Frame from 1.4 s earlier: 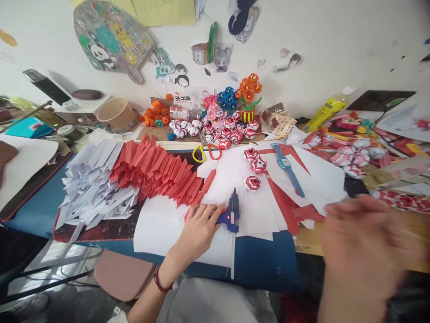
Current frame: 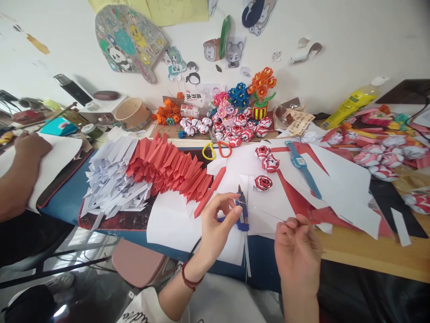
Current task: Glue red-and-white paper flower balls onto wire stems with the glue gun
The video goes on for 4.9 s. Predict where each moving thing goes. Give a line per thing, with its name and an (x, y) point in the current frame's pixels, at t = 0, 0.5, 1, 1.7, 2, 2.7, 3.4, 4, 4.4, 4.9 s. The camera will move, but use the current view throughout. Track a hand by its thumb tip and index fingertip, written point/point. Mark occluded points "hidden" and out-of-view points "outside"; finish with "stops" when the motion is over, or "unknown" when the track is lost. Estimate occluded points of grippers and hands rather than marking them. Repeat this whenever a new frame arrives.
bunch of thin wire stems: (282, 220) (294, 221) (295, 218) (303, 217) (343, 221) (307, 213) (301, 213) (314, 209) (308, 216) (296, 220)
left hand: (240, 205)/(239, 198) (212, 197)/(216, 188) (228, 208)/(228, 203) (222, 184)/(229, 184) (163, 184)/(164, 179) (265, 195)/(265, 189) (264, 202)/(262, 211) (258, 194)/(263, 194) (276, 200)/(275, 213) (268, 218)/(260, 227)
right hand: (303, 225)/(299, 218) (322, 228)/(318, 222) (321, 223)/(319, 218) (331, 221)/(335, 219) (378, 228)/(391, 227) (333, 221)/(334, 218) (342, 219)/(315, 215) (367, 228)/(337, 222) (353, 226)/(320, 222) (356, 224)/(330, 224)

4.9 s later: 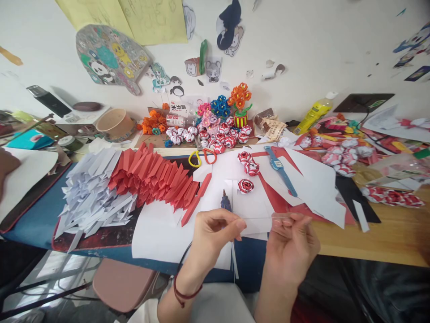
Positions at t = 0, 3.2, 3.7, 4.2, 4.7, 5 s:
blue hot glue gun: (226, 208) (226, 208) (226, 208) (227, 217) (230, 213) (233, 210)
bunch of thin wire stems: (267, 218) (278, 211) (282, 212) (285, 207) (256, 212) (233, 221)
left hand: (243, 219)/(238, 227) (144, 267)/(139, 279) (150, 255)/(145, 265) (221, 227)/(219, 212) (212, 225)/(219, 208) (210, 223)/(219, 207)
right hand: (312, 216)/(295, 218) (300, 211)/(290, 218) (303, 212)/(291, 217) (289, 223)/(286, 213) (272, 229)/(259, 210) (235, 221)/(240, 223)

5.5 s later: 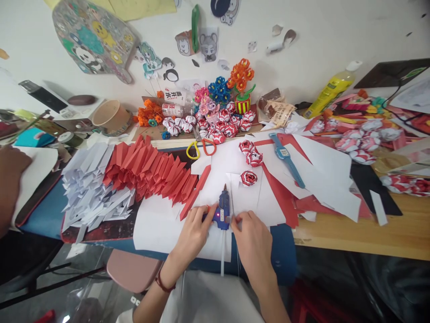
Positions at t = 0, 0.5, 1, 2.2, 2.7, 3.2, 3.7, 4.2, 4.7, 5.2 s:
blue hot glue gun: (222, 211) (222, 212) (222, 211) (214, 213) (200, 225) (212, 227) (211, 246) (188, 238) (206, 216) (212, 213)
bunch of thin wire stems: (234, 215) (243, 216) (284, 222) (239, 192) stops
small white paper square: (234, 182) (234, 182) (234, 182) (229, 190) (220, 198) (226, 199) (239, 221) (218, 208) (209, 197) (206, 178)
left hand: (208, 219)/(218, 202) (208, 219)/(217, 203) (208, 219)/(218, 203) (205, 222)/(210, 206) (191, 236)/(195, 218) (203, 237)/(208, 218) (201, 256)/(208, 237) (182, 253)/(184, 233) (201, 227)/(206, 208) (206, 223)/(211, 208)
right hand: (237, 217)/(238, 225) (246, 223)/(246, 229) (280, 226)/(283, 227) (236, 197)/(234, 200) (228, 202)/(228, 215) (232, 211)/(232, 218) (256, 218)/(256, 223) (234, 211)/(235, 212) (231, 207)/(226, 202) (236, 212)/(229, 205)

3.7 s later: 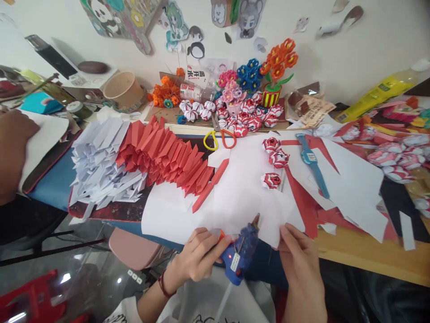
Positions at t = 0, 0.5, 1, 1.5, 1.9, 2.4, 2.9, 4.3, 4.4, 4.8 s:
blue hot glue gun: (241, 253) (216, 240) (230, 216) (235, 212) (236, 199) (236, 200) (237, 195) stops
bunch of thin wire stems: (282, 190) (282, 190) (282, 190) (282, 190) (282, 190) (281, 223) (293, 220) (325, 250) (321, 244) (307, 226)
small white paper square: (270, 228) (246, 209) (236, 195) (238, 174) stops
left hand: (217, 255)/(228, 238) (198, 250)/(205, 230) (217, 224)/(226, 206) (221, 220)/(229, 205) (223, 208)/(229, 194) (225, 212)/(224, 196) (223, 208)/(228, 193) (273, 223)/(272, 229) (273, 212)/(270, 208) (278, 197)/(278, 200)
right hand: (279, 225)/(276, 228) (254, 213)/(252, 212) (251, 208)/(243, 200) (257, 214)/(247, 204) (280, 222)/(275, 214) (274, 210)/(274, 218) (281, 212)/(279, 219) (279, 216)/(272, 225) (275, 213)/(269, 223) (272, 210)/(267, 207)

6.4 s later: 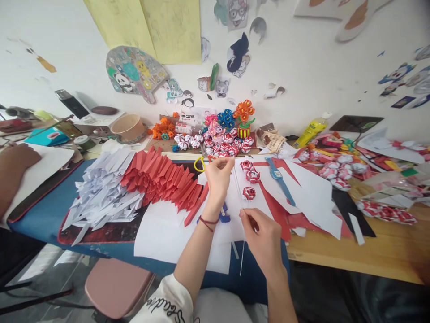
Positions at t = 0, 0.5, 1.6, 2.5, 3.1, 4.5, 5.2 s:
bunch of thin wire stems: (242, 211) (256, 217) (237, 233) (239, 239) (239, 231) (245, 224) (239, 220)
left hand: (233, 157)/(234, 161) (189, 202)/(189, 218) (229, 193)/(227, 200) (209, 234)/(216, 239) (239, 214)/(235, 217) (242, 209)/(239, 213) (234, 204)/(235, 211)
right hand: (245, 213)/(242, 223) (256, 215)/(254, 220) (238, 236)/(235, 246) (239, 240)/(234, 253) (240, 237)/(235, 247) (245, 226)/(236, 229) (243, 225)/(235, 225)

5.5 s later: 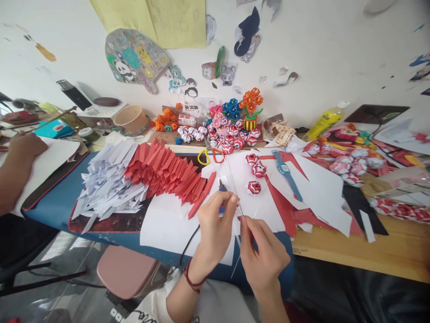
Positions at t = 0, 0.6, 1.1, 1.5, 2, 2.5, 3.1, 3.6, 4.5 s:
bunch of thin wire stems: (242, 215) (237, 216) (238, 215) (239, 217) (242, 220) (243, 227) (245, 227) stops
left hand: (232, 195)/(235, 203) (216, 182)/(219, 190) (235, 201)/(234, 202) (234, 202)/(234, 207) (235, 204)/(237, 209) (230, 197)/(230, 201) (240, 211)/(241, 214) (239, 211)/(241, 216) (240, 210)/(242, 217)
right hand: (244, 223)/(238, 221) (240, 222)/(233, 223) (240, 222)/(234, 220) (241, 223)/(235, 223) (243, 225)/(236, 231) (245, 228)/(240, 246) (248, 230)/(242, 243) (247, 232)/(240, 241) (248, 231)/(240, 236)

